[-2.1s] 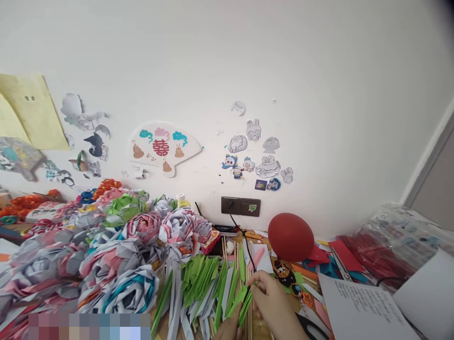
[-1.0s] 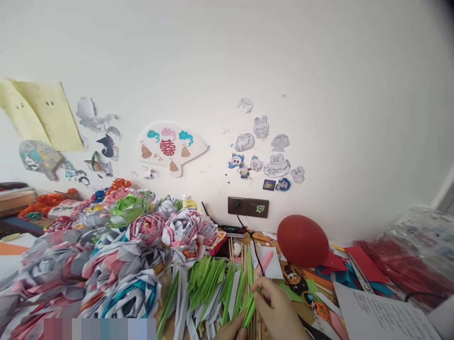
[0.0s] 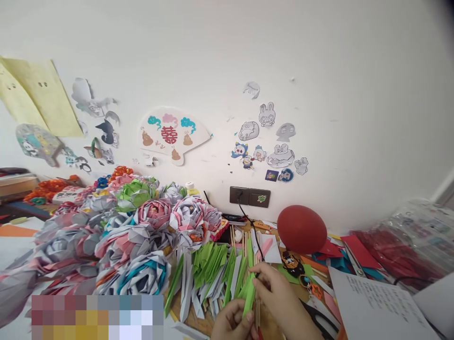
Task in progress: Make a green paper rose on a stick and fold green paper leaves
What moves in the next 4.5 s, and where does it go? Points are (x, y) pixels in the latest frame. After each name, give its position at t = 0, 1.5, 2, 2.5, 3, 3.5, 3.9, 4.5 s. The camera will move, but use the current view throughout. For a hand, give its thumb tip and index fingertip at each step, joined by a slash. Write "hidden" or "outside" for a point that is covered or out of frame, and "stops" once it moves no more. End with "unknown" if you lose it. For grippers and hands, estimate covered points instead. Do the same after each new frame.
left hand: (253, 310)/(255, 316) (249, 304)/(254, 319) (243, 307)/(248, 300) unknown
right hand: (255, 281)/(247, 275) (255, 283)/(248, 273) (258, 286)/(251, 279) (259, 288)/(251, 281) (260, 291)/(251, 282) (258, 303)/(251, 289) (258, 299)/(251, 291) (260, 295)/(248, 288)

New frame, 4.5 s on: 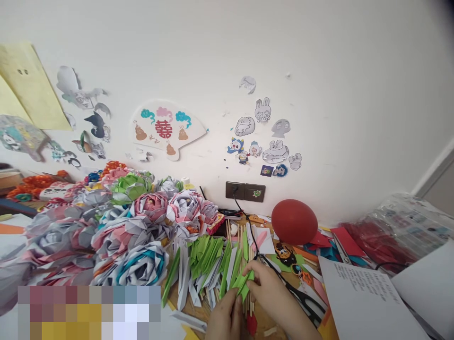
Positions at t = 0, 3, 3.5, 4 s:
stack of folded green and white paper strips: (243, 283) (225, 285) (232, 282) (232, 290)
left hand: (237, 295)/(245, 300) (222, 281)/(232, 289) unknown
right hand: (254, 283)/(243, 277) (231, 299)/(216, 301) (239, 274)/(235, 260) (236, 282)/(230, 265)

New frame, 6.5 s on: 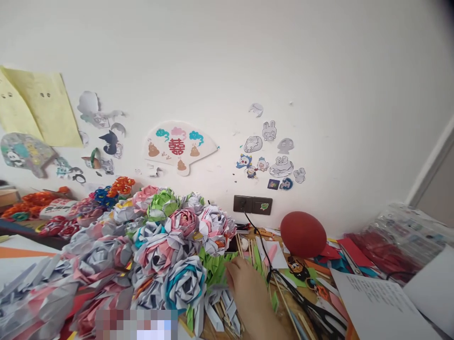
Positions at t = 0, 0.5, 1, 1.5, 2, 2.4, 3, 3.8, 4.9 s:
stack of folded green and white paper strips: hidden hidden (263, 312) (264, 307) (270, 310) (266, 322) (267, 327) outside (281, 329)
right hand: (230, 271)/(224, 272) (269, 286)/(266, 288) (274, 317)/(267, 309) (272, 318)/(264, 306) (281, 312)/(272, 288) outside/(263, 287) outside/(265, 287) (277, 311)/(287, 336) (280, 307)/(280, 327)

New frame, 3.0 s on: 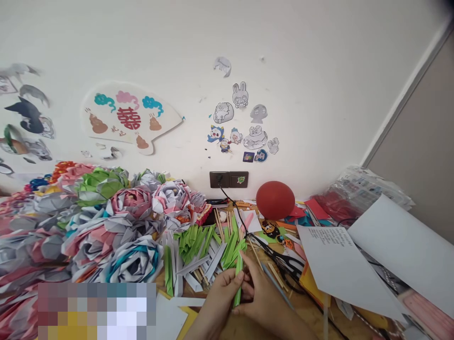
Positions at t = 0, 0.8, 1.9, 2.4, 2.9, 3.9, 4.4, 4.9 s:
stack of folded green and white paper strips: (238, 281) (244, 292) (250, 280) (249, 280) (249, 280) (246, 273) (213, 264) (222, 266)
left hand: (247, 270)/(249, 285) (249, 273)/(251, 296) (250, 273)/(250, 293) (249, 273)/(249, 295) (249, 273)/(249, 294) (243, 269)/(245, 290) (211, 260)/(222, 268) unknown
right hand: (237, 316)/(238, 251) (247, 268)/(255, 285) (249, 264)/(250, 279) (250, 263)/(251, 280) (250, 262)/(251, 278) (250, 258)/(245, 257) (245, 253)/(241, 258) (234, 263)/(234, 275)

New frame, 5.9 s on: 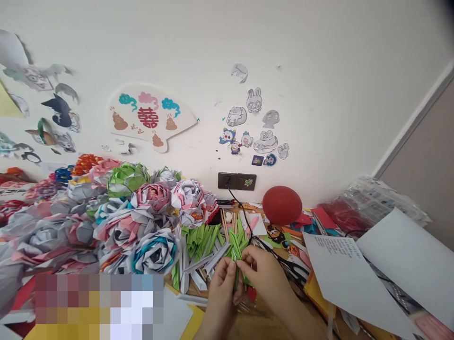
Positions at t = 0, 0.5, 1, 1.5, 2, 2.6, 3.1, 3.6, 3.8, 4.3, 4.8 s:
stack of folded green and white paper strips: (236, 269) (237, 270) (237, 265) (236, 266) (236, 266) (238, 279) (238, 284) (236, 286) (237, 286) (242, 287) (242, 286)
left hand: (235, 260)/(236, 273) (236, 260)/(237, 276) (238, 260)/(238, 265) (233, 261)/(235, 259) (231, 262)/(232, 256) (240, 259)/(239, 268) (246, 263)/(246, 269) (244, 264)/(243, 266) (243, 263)/(242, 272) (252, 269)/(254, 285) (250, 268)/(252, 290)
right hand: (242, 262)/(242, 267) (244, 261)/(243, 267) (244, 261)/(244, 267) (242, 272)/(244, 285) (240, 269)/(237, 280) (243, 274)/(240, 272) (235, 306)/(234, 248) (233, 318)/(229, 254) (232, 316)/(229, 253) (246, 264)/(247, 272) (247, 267)/(238, 254)

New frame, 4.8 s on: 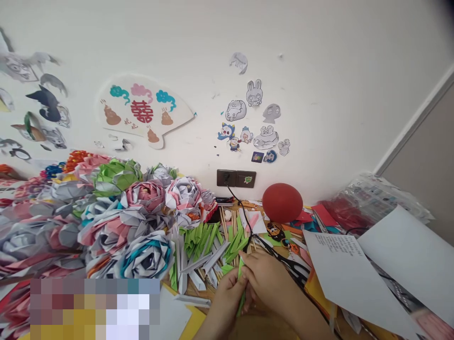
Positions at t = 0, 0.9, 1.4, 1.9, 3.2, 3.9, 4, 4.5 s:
stack of folded green and white paper strips: (241, 286) (237, 290) (234, 289) (240, 290) (232, 274) stops
left hand: (250, 268)/(252, 290) (243, 263)/(243, 271) (242, 260)/(244, 269) (243, 263)/(246, 282) (226, 253)/(240, 253) (244, 266)/(247, 259) (243, 266)/(245, 262) (244, 267)/(244, 266)
right hand: (247, 267)/(238, 253) (233, 323)/(231, 254) (229, 323)/(228, 259) (244, 328)/(231, 258) (245, 287)/(226, 266) (255, 271)/(248, 282) (252, 268)/(249, 280) (251, 268)/(243, 279)

